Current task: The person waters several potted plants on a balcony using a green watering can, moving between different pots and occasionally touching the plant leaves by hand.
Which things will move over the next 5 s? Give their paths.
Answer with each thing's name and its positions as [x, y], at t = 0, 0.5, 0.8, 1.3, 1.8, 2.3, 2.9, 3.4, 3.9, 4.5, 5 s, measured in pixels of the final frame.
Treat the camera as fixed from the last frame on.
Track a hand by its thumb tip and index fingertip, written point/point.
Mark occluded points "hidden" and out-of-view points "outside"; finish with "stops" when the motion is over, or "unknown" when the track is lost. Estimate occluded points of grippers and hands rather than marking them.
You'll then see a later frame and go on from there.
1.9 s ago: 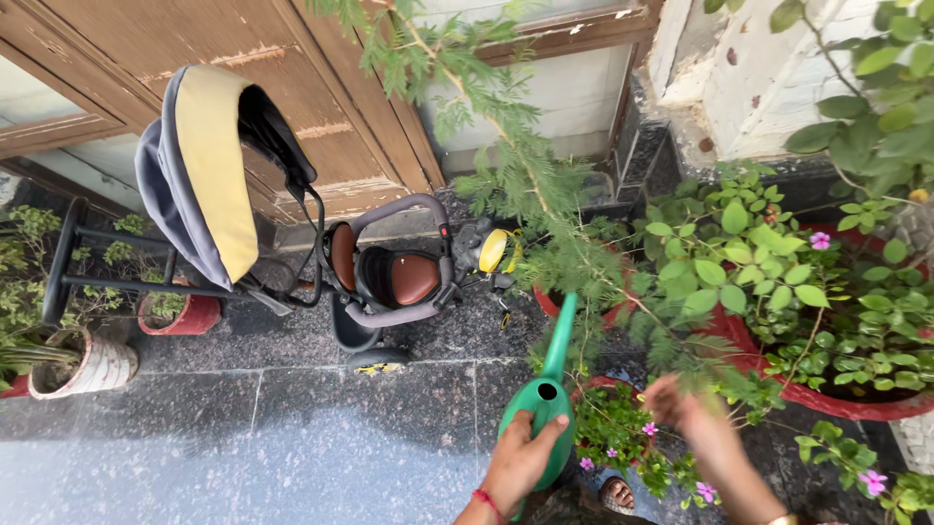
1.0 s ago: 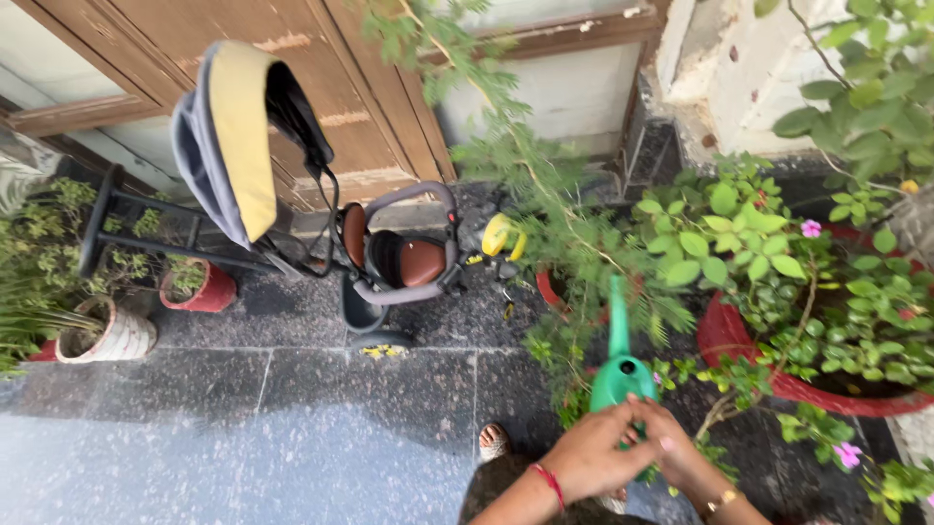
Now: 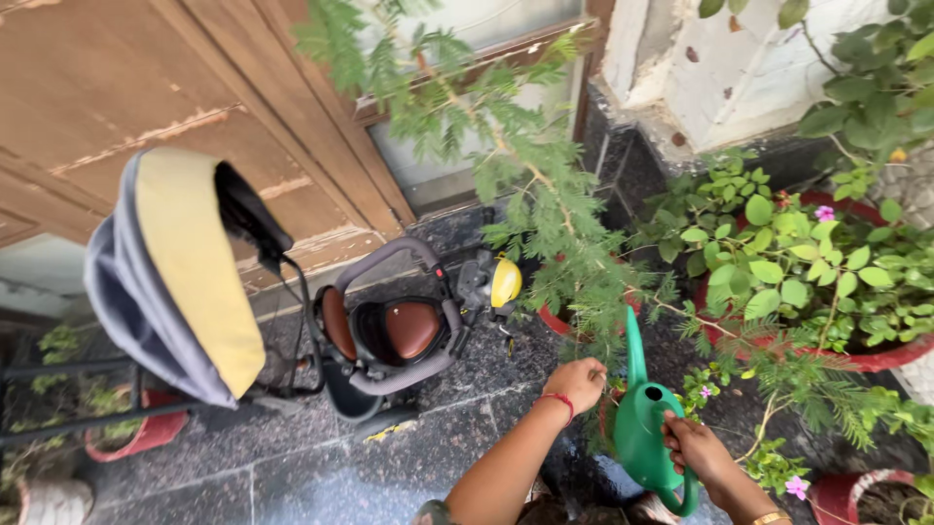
green plastic watering can: [649, 420] [647, 407] [654, 403] [663, 406] [672, 404] [675, 412] [675, 406] [667, 412] [671, 409] stops
left hand: [602, 376]/[603, 372] [627, 384]/[622, 357] [637, 379]/[637, 363] [644, 390]/[640, 371] [653, 403]/[654, 383] [656, 415]/[656, 392] [647, 422]/[658, 393] [644, 431]/[656, 405] [647, 428]/[657, 401] [650, 427]/[660, 401] [653, 435]/[663, 403]
right hand: [669, 413]/[666, 438] [665, 399]/[664, 424] [672, 393]/[669, 417] [683, 396]/[681, 420] [697, 402]/[692, 423] [700, 403]/[691, 423] [702, 401]/[700, 425] [690, 402]/[686, 423] [697, 400]/[691, 422] [702, 404]/[696, 423] [693, 394]/[688, 413]

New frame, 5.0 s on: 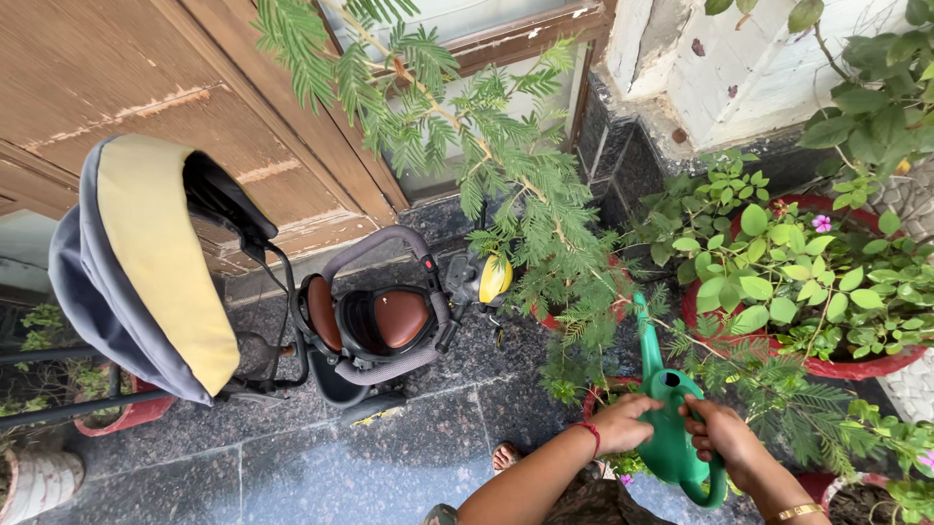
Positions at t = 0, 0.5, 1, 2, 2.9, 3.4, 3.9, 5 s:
green plastic watering can: [670, 410] [661, 409] [606, 402] outside [589, 517] [545, 504] [505, 473] [463, 445]
left hand: [648, 437]/[659, 404] [645, 429]/[644, 418] [626, 402]/[636, 421] outside [549, 521]/outside [523, 510]/outside [482, 476]/[482, 507] [447, 437]/[425, 448]
right hand: [691, 397]/[685, 416] [684, 420]/[671, 436] [626, 439]/[609, 429] [706, 388]/[696, 401] [857, 362]/[874, 378] [649, 115]/[636, 144] [617, 77]/[623, 56] [613, 228]/[599, 251]

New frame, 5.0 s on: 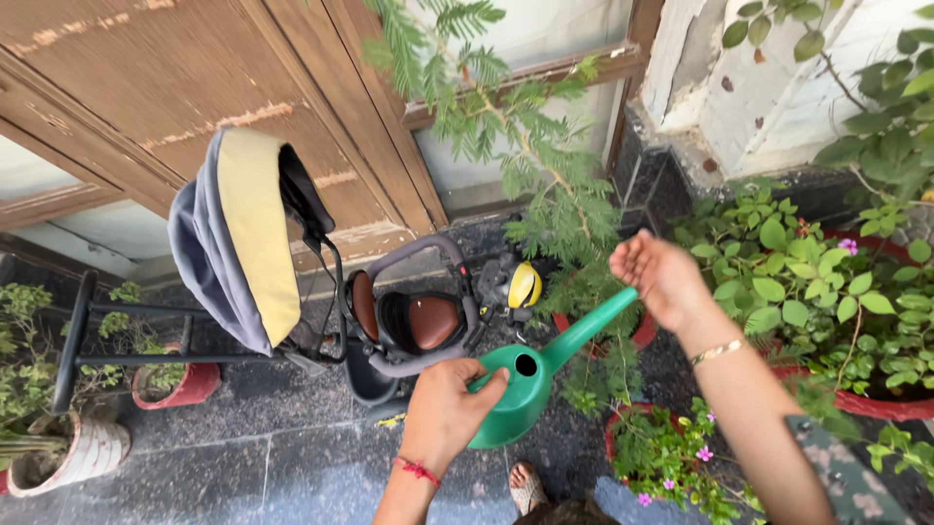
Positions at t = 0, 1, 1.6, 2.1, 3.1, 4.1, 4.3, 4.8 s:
green plastic watering can: [517, 385] [514, 365] [518, 352] [519, 347] [552, 375] [535, 372] [533, 366] [540, 364]
left hand: [505, 375]/[483, 389] [510, 346]/[490, 353] [517, 332]/[493, 343] [521, 326]/[499, 330] [533, 371]/[525, 380] [519, 365]/[510, 372] [520, 361]/[509, 367] [539, 350]/[519, 348]
right hand: [642, 230]/[630, 247] [636, 265]/[634, 272] [640, 265]/[637, 270] [642, 272]/[641, 278] [661, 179]/[657, 198] [640, 252]/[645, 233] [670, 189]/[686, 185] [660, 255]/[652, 270]

